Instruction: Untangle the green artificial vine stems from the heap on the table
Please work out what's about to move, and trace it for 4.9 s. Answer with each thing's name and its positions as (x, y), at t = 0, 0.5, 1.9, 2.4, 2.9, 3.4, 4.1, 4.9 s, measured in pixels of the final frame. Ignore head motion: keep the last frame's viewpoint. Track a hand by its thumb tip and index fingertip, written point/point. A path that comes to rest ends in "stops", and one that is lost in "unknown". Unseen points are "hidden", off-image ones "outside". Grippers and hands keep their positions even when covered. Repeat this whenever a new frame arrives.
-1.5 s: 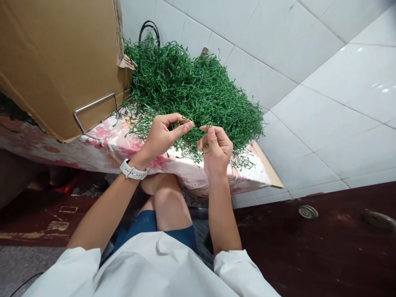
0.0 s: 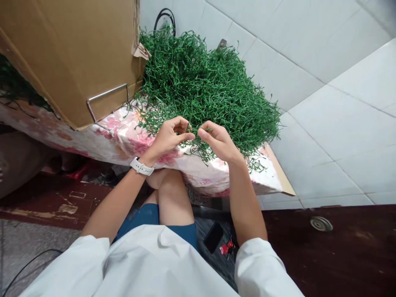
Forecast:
small bunch of green vine stems: (193, 134) (198, 136) (190, 140) (178, 127) (175, 124) (176, 134) (173, 119) (186, 131)
left hand: (201, 139)/(188, 131) (200, 137)/(195, 139) (188, 136)/(186, 143) (183, 122)/(175, 132) (178, 117)/(176, 129) (182, 120)/(177, 131) (175, 110)/(173, 122) (194, 127)/(190, 132)
right hand: (198, 129)/(201, 137) (204, 132)/(207, 142) (202, 138)/(207, 151) unknown

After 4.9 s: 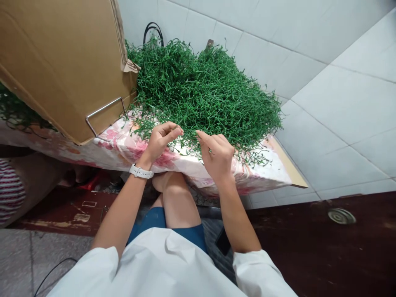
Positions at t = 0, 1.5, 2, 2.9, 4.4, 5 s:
small bunch of green vine stems: (178, 134) (177, 132) (176, 133) (183, 125) (186, 129) (183, 137)
left hand: (183, 129)/(182, 134) (174, 135)/(173, 138) (173, 135)/(173, 138) (190, 127)/(181, 131) (164, 104)/(196, 111) (183, 141)/(186, 133)
right hand: (201, 138)/(193, 132) (183, 121)/(185, 130) (182, 123)/(184, 131) (185, 122)/(184, 126) (179, 136)/(187, 131) (184, 139)/(188, 133)

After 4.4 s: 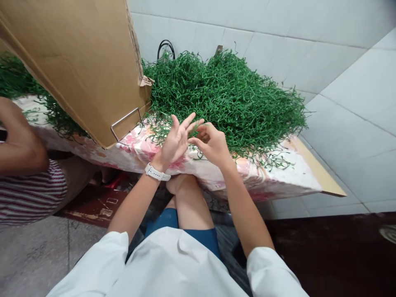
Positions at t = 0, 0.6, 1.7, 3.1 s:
small bunch of green vine stems: (194, 132) (193, 140) (173, 133) hidden
left hand: (173, 111)/(204, 115) (192, 144)/(195, 136) (175, 129)/(176, 127) (173, 147)/(185, 144)
right hand: (187, 139)/(195, 134) (193, 142)/(197, 136) (311, 109)/(282, 94) (197, 173)/(193, 180)

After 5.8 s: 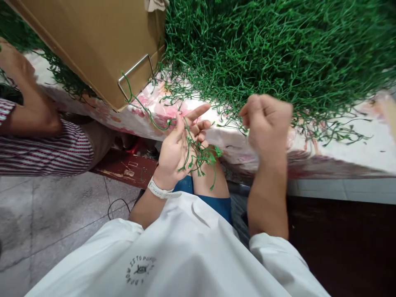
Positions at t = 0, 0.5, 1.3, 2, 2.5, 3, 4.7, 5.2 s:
tangled green vine stems: (193, 147) (195, 150) (165, 140) (178, 145) (190, 139) (173, 138) (196, 153) (159, 139)
left hand: (180, 111)/(206, 107) (188, 123)/(203, 137) (135, 112)/(147, 130) (156, 108)/(163, 130) (165, 100)/(176, 125) (130, 98)/(148, 124) (175, 116)/(184, 147) (135, 103)/(151, 125)
right hand: (250, 98)/(238, 120) (202, 158)/(204, 151) (271, 141)/(264, 151) unknown

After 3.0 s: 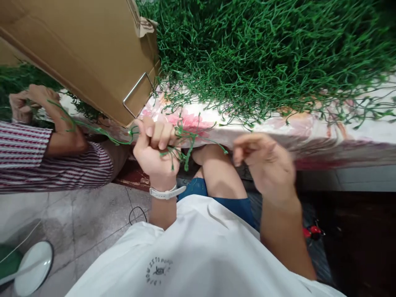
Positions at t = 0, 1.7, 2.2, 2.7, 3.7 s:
tangled green vine stems: (172, 147) (195, 159) (160, 150) (191, 151) (227, 162)
green artificial vine stem: hidden hidden (317, 145) (240, 144) (294, 139)
left hand: (130, 119)/(146, 138) (171, 127)/(182, 155) (135, 122)/(150, 139) (188, 131)/(208, 135) (251, 148)/(242, 144)
right hand: (265, 145)/(237, 147) (232, 143)/(217, 152) (313, 148)/(302, 171) (246, 141)/(231, 148) (319, 124)/(296, 143)

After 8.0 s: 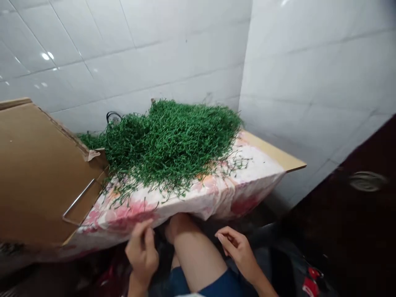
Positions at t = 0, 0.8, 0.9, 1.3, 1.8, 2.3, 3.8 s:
left hand: (148, 224)/(151, 216) outside/(134, 289) outside/(134, 293) outside outside outside (158, 152)/(161, 154)
right hand: (218, 237)/(215, 241) (170, 283)/(163, 278) (171, 284)/(172, 285) (153, 283)/(154, 284) (155, 286)/(146, 284) (155, 283)/(155, 278) (196, 112)/(197, 111)

